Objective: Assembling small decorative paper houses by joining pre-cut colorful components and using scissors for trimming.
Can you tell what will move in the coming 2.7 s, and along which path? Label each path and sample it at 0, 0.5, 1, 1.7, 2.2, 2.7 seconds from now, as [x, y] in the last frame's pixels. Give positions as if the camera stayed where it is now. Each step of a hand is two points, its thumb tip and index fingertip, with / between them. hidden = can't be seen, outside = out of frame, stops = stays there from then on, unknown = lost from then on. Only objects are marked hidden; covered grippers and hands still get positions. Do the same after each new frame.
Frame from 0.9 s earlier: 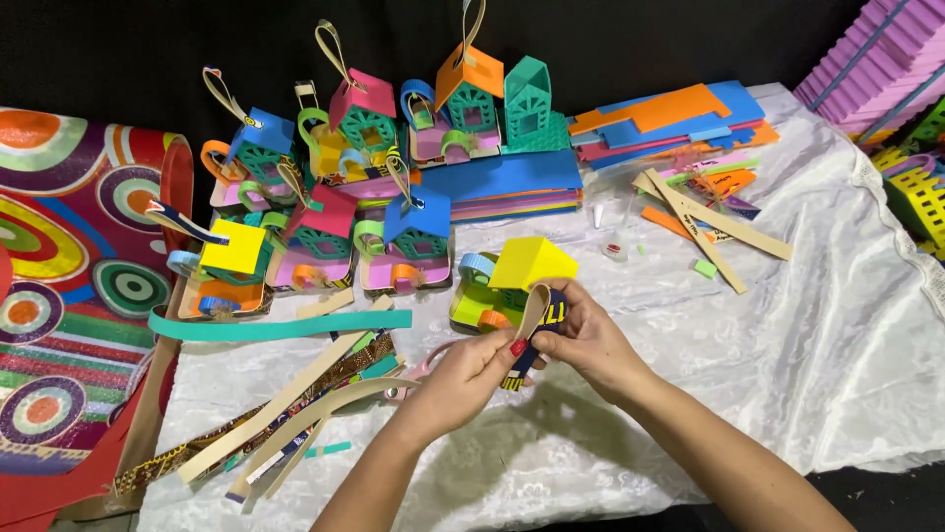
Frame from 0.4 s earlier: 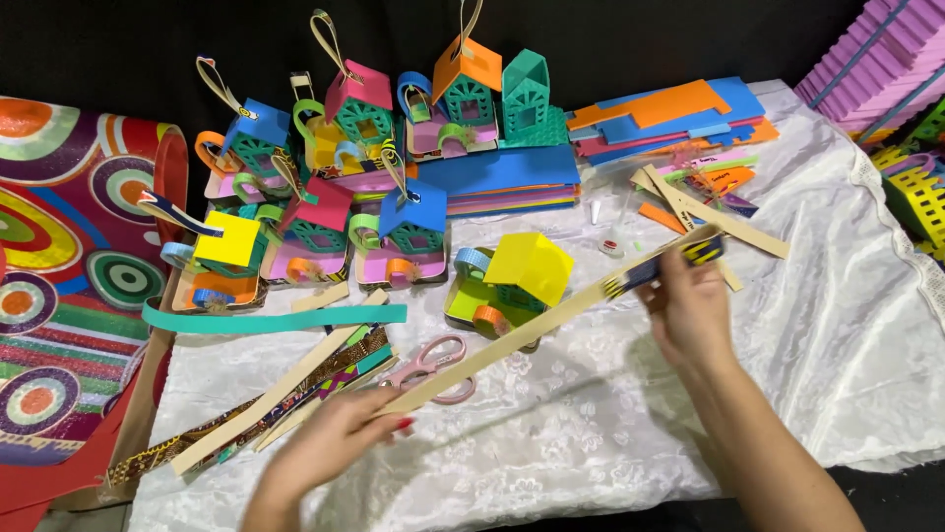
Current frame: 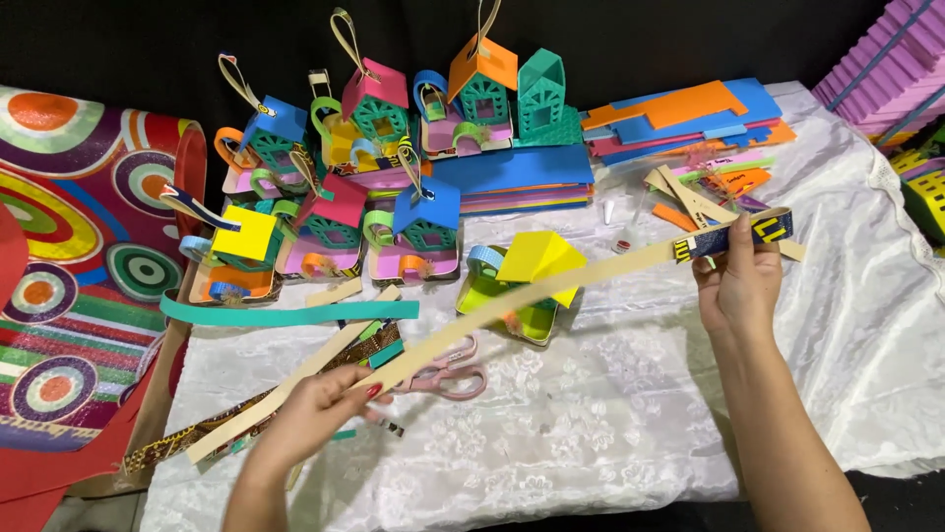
long cardboard strip, tan with a navy and yellow printed side: [576, 279] [585, 277] [479, 368] [432, 448] [444, 309] [487, 312]
left hand: [375, 391]/[389, 387] [440, 368]/[468, 348] [417, 397]/[417, 367] [420, 404]/[418, 407] [246, 441]/[211, 449] [451, 313]/[465, 289]
right hand: [745, 214]/[743, 225] [724, 218]/[704, 235] [629, 403]/[614, 396] [545, 435]/[534, 432] [557, 353]/[537, 319] [633, 346]/[606, 320]

